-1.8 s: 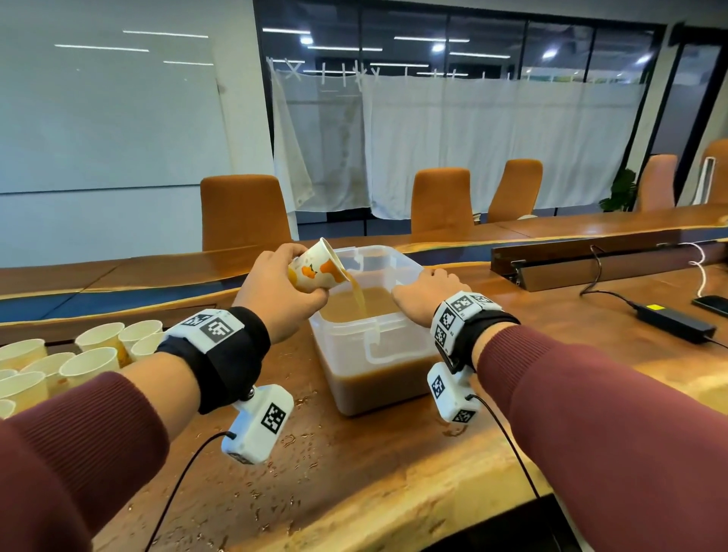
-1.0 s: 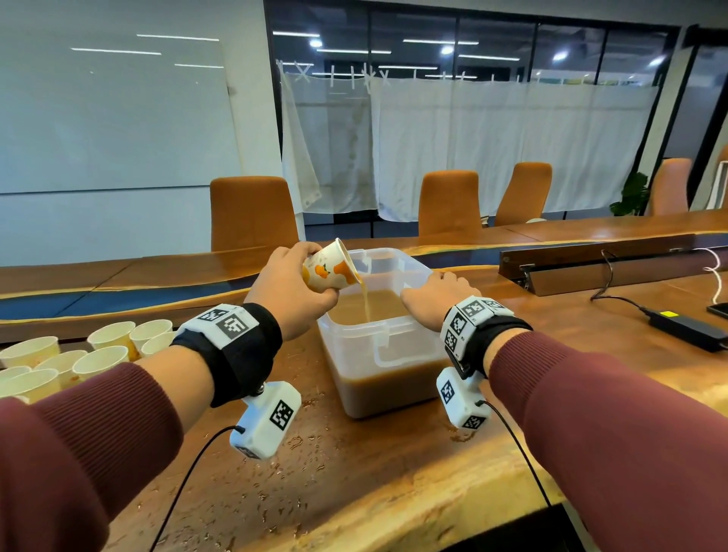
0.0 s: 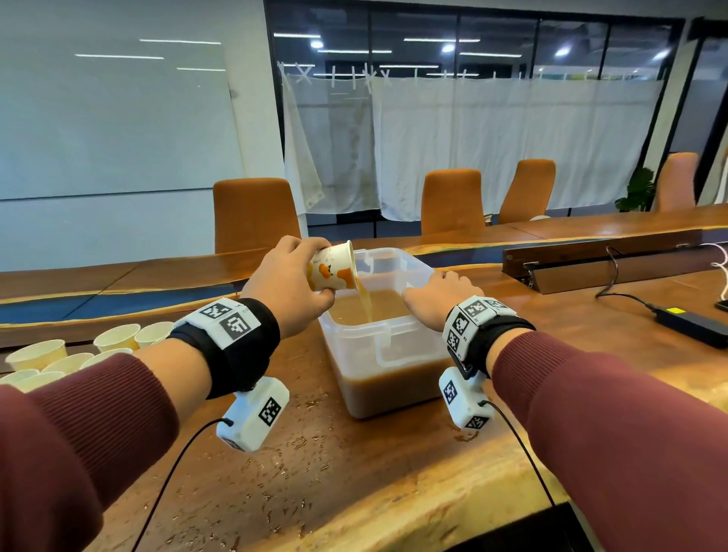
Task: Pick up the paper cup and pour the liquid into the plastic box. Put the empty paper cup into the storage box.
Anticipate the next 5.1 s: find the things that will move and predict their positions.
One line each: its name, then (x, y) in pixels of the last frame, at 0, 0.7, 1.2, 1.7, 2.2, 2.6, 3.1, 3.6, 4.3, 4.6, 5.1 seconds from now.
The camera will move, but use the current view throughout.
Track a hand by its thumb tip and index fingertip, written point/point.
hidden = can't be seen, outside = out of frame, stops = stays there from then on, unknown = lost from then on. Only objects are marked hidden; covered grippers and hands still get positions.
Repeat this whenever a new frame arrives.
white paper cup with orange patches: (333, 267) (345, 283) (269, 310) outside outside outside outside outside outside outside hidden
left hand: (335, 292)/(329, 247) (319, 309)/(341, 264) (294, 321)/(263, 296) (294, 548)/(262, 522) outside outside outside outside outside (181, 540)/(205, 550) outside
right hand: (413, 291)/(441, 276) (414, 291)/(440, 277) (426, 266)/(426, 262) (387, 478)/(365, 480) outside outside outside outside outside (255, 483)/(220, 512) (47, 451)/(25, 473)

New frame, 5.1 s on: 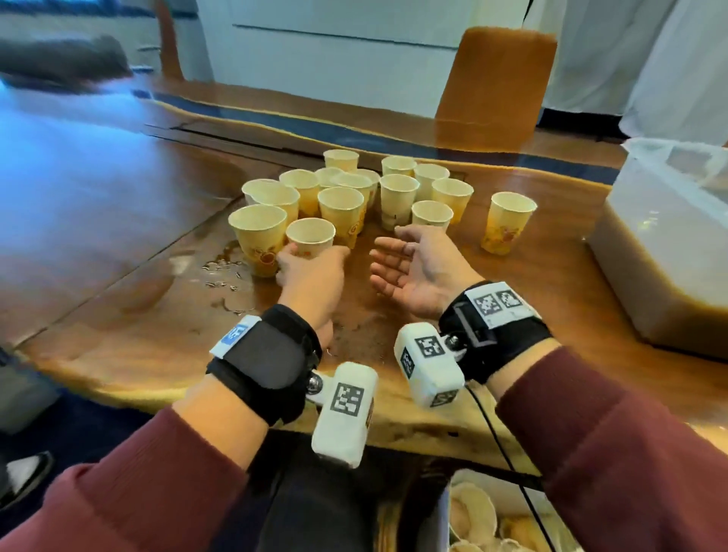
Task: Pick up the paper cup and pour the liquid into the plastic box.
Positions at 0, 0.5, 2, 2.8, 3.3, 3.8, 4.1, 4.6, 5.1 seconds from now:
white paper cup with orange spots: (311, 238) (329, 249) outside outside outside outside outside outside (715, 162)
left hand: (353, 239)/(304, 241) (341, 264)/(319, 240) outside outside outside outside outside outside outside
right hand: (394, 233)/(372, 244) (353, 240)/(342, 239) outside outside outside outside outside outside outside

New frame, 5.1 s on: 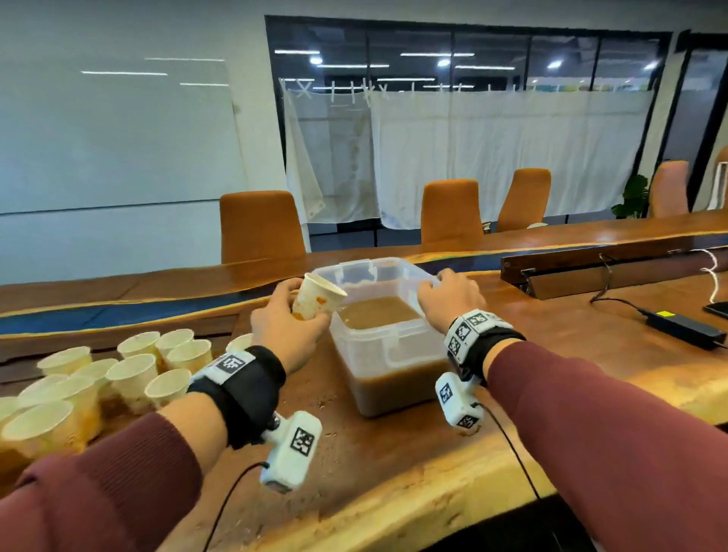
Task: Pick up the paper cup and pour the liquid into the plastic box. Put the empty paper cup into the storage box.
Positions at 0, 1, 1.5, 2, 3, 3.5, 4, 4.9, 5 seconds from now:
white paper cup with orange spots: (317, 297) outside outside outside outside outside outside hidden hidden
small white paper cup with fruit print: (169, 388) (169, 388) (169, 388) (169, 388) (169, 388) (176, 391) (210, 360) (346, 289) (347, 286)
left hand: (334, 312)/(311, 284) outside outside outside (148, 416)/(154, 410) (179, 402)/(163, 390) (219, 361)/(200, 350) (363, 286)/(344, 279) (363, 286)/(345, 277)
right hand: (430, 281)/(440, 279) outside outside outside (182, 389)/(174, 414) (184, 370)/(180, 386) (217, 346)/(205, 356) (412, 294)/(435, 289) (414, 296)/(438, 290)

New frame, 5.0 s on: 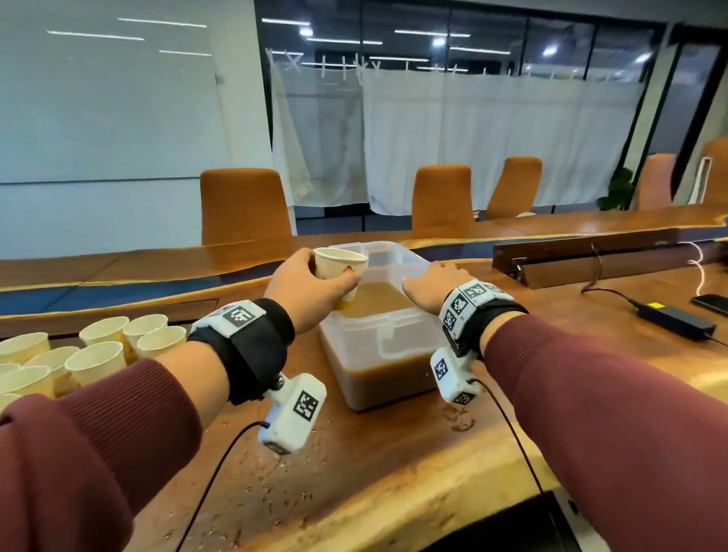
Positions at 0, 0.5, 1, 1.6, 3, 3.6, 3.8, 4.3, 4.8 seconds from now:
small white paper cup with fruit print: (339, 270) (334, 251) (329, 253) (328, 252) (348, 262) (307, 257) (269, 285) (261, 440) outside
left hand: (357, 270)/(336, 259) (353, 266)/(331, 241) (342, 274)/(323, 238) (342, 273)/(327, 233) (345, 282)/(352, 240) (328, 271)/(302, 246) (286, 278)/(256, 267) (273, 437)/(235, 420) outside
right hand: (410, 282)/(434, 277) (415, 284)/(438, 270) (412, 285)/(437, 269) (412, 283)/(438, 269) (411, 281)/(434, 273) (413, 280)/(431, 278) (422, 254)/(427, 266) (390, 359)/(379, 355) outside

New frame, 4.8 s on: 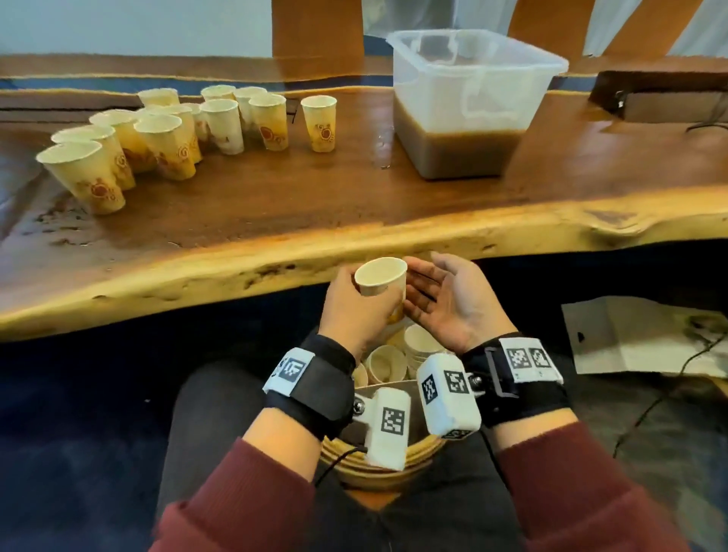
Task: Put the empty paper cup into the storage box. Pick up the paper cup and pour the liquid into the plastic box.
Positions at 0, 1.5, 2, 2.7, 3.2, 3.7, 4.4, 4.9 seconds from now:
large yellow paper cup with swirls: (83, 176) (83, 176) (83, 176) (145, 150) (352, 35) outside (437, 3) outside
left hand: (400, 287)/(372, 269) (275, 188)/(290, 207) (97, 163)/(17, 159) (169, 139)/(131, 137) (375, 45)/(345, 18) (445, 16)/outside (437, 38)/outside (440, 35)/outside
right hand: (430, 257)/(399, 265) (331, 196)/(310, 220) (126, 124)/(120, 153) (163, 91)/(150, 130) outside (508, 41)/(523, 59) (514, 55)/(533, 53) (513, 53)/(532, 53)

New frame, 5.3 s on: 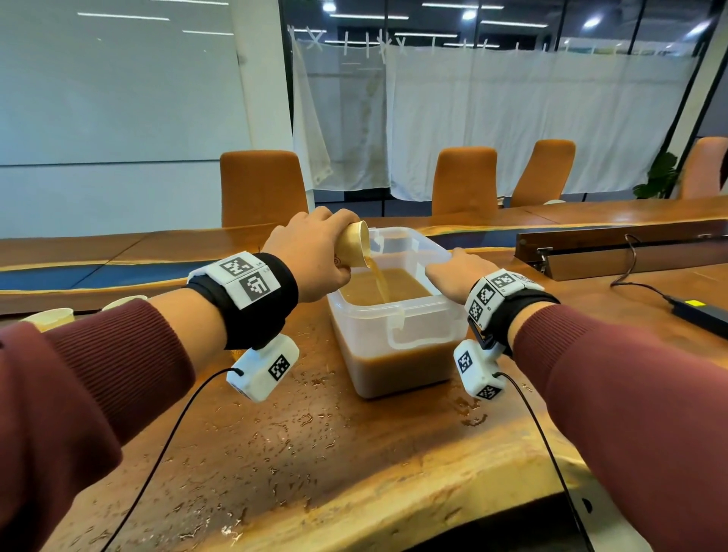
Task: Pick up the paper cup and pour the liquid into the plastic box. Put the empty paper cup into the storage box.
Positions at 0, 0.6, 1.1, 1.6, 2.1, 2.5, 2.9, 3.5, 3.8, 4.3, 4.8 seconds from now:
large yellow paper cup with swirls: (354, 245) (365, 246) (370, 267) (284, 301) (326, 539) outside outside outside outside hidden hidden
yellow paper cup with sun print: (238, 333) (238, 333) (238, 333) (238, 333) (238, 333) (238, 333) (238, 333) (238, 333) (238, 333) (241, 322) (240, 274)
left hand: (352, 272)/(354, 225) (356, 260)/(372, 217) (351, 278)/(377, 243) (312, 308)/(282, 284) outside/(308, 509) outside outside (225, 424)/(238, 423) (216, 341)/(209, 333) (251, 333)/(234, 324) (260, 283)/(235, 264)
right hand: (434, 272)/(453, 261) (432, 268)/(452, 259) (434, 269)/(453, 261) (459, 257)/(490, 251) (386, 468)/(358, 504) outside outside (304, 399)/(278, 429) (243, 325)/(246, 338) (253, 299)/(245, 319) (265, 250)/(244, 274)

